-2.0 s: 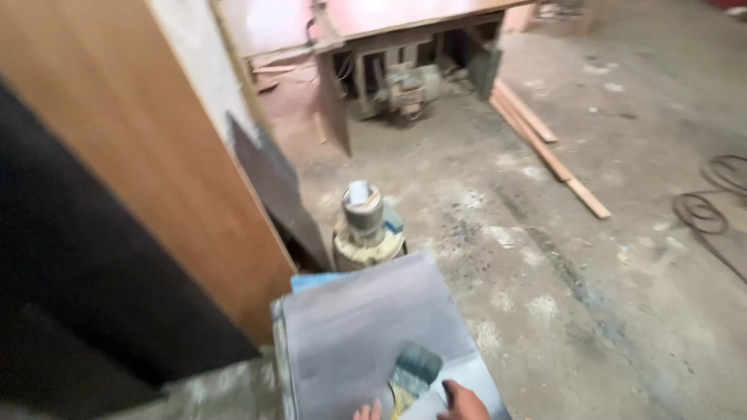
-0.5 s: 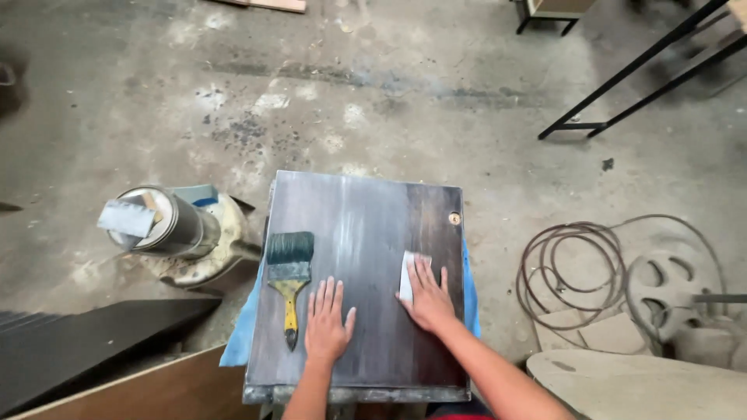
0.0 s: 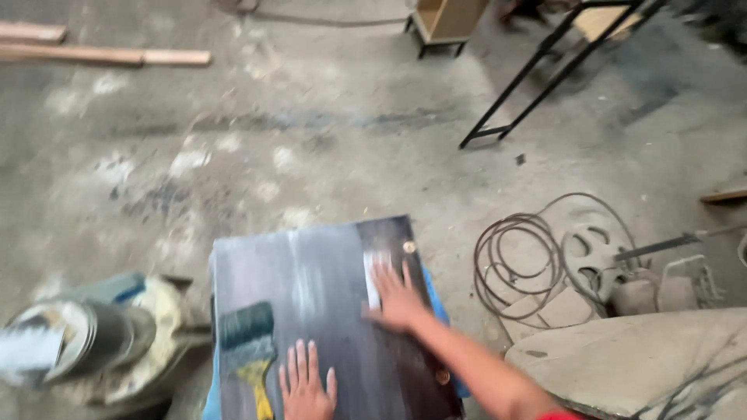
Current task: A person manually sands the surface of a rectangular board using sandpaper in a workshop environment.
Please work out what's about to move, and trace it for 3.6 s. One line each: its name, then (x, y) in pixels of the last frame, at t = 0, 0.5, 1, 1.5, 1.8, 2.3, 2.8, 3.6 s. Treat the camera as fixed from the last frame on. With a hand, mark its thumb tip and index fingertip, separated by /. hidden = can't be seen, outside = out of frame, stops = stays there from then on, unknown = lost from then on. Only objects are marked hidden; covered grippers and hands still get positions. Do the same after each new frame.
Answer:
small pale sandpaper sheet: (378, 275) (380, 249) (380, 245) (382, 243) (383, 247) (377, 234) (379, 241) (380, 265)
right hand: (366, 310)/(371, 268) (347, 286)/(369, 245) (346, 278)/(371, 240) (351, 280)/(373, 239) (351, 277)/(372, 238) (346, 270)/(367, 231) (344, 273)/(365, 233) (348, 298)/(367, 252)

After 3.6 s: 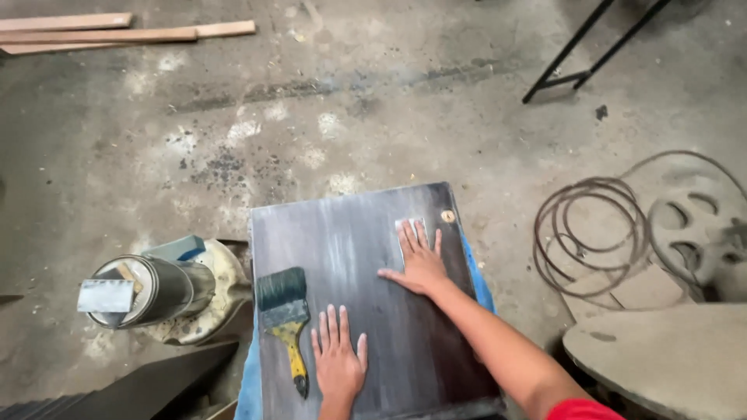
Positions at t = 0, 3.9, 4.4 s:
small pale sandpaper sheet: (412, 238) hidden (432, 296)

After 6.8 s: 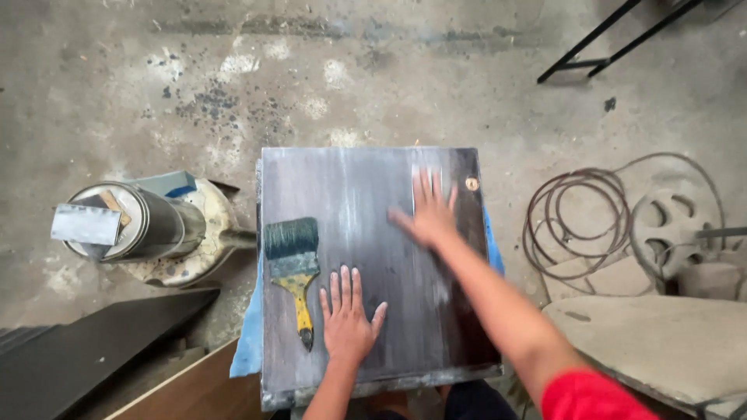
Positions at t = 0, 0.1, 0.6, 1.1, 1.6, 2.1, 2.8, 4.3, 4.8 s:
small pale sandpaper sheet: (427, 187) (425, 161) (427, 266) (435, 251) (447, 230) (453, 273) (441, 160) (445, 163) (445, 165)
left hand: (385, 303)/(354, 271) (384, 303)/(354, 271) (450, 310)/(438, 270) (472, 280)/(446, 245) (480, 266)/(455, 226) (497, 314)/(460, 266) (483, 196)/(449, 162) (490, 193)/(452, 154) (488, 204)/(454, 163)
right hand: (388, 212)/(416, 172) (386, 188)/(416, 149) (463, 259)/(484, 230) (472, 247)/(493, 226) (478, 246)/(494, 227) (477, 244)/(485, 238) (481, 247)/(485, 238) stops

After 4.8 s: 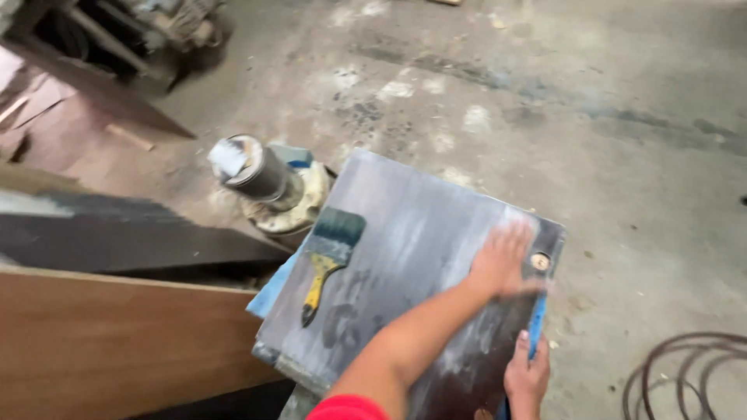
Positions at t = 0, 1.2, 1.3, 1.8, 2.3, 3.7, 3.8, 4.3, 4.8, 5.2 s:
small pale sandpaper sheet: (514, 231) (462, 361) (477, 316) (474, 329) (514, 240) (520, 257) (528, 239) (542, 224) (538, 256) (546, 249)
left hand: (546, 293)/(528, 234) outside/(481, 355) (503, 389)/(490, 320) (502, 405)/(488, 329) (551, 306)/(525, 240) (562, 314)/(535, 247) (565, 301)/(539, 238) (581, 286)/(552, 226) (578, 317)/(553, 250) (581, 310)/(559, 245)

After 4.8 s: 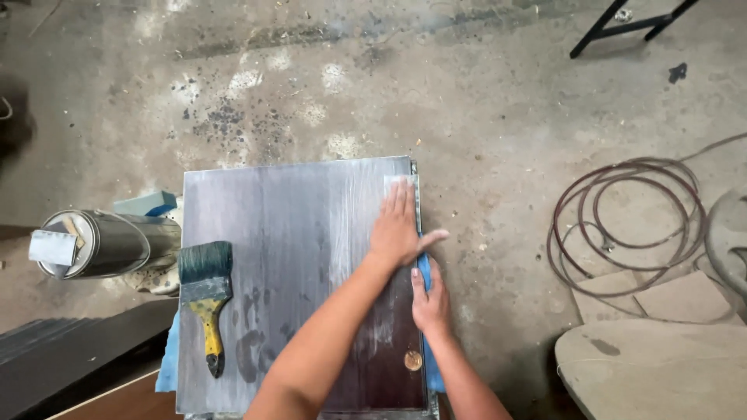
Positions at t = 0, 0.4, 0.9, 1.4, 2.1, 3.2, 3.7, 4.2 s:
small pale sandpaper sheet: (399, 194) (403, 185) (405, 165) (400, 181) (395, 180) (390, 166) (394, 195) (392, 182)
left hand: (450, 233)/(411, 181) (450, 225)/(414, 175) (454, 210)/(415, 161) (447, 220)/(409, 172) (442, 214)/(405, 166) (440, 201)/(404, 154) (444, 228)/(405, 180) (439, 217)/(402, 171)

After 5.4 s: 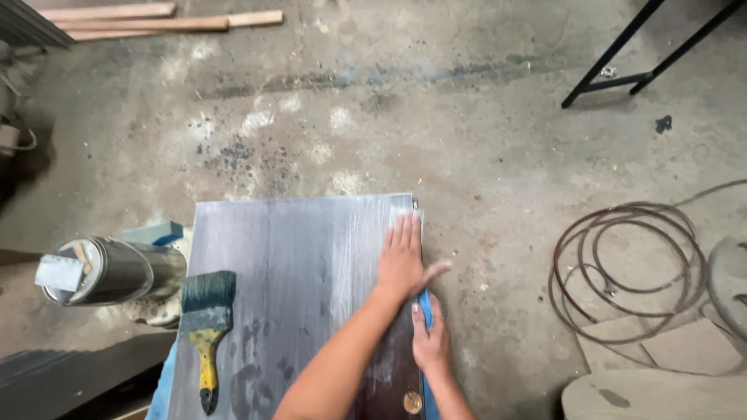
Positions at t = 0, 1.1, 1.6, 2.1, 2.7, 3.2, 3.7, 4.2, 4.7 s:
small pale sandpaper sheet: (404, 228) (395, 230) (390, 203) (391, 234) (389, 201) (391, 235) (394, 205) (399, 216) (399, 213)
left hand: (449, 255)/(414, 209) (442, 260)/(406, 213) (434, 236)/(398, 194) (435, 262)/(399, 215) (436, 237)/(397, 195) (438, 266)/(401, 220) (440, 239)/(404, 194) (447, 250)/(410, 203) (447, 250)/(408, 203)

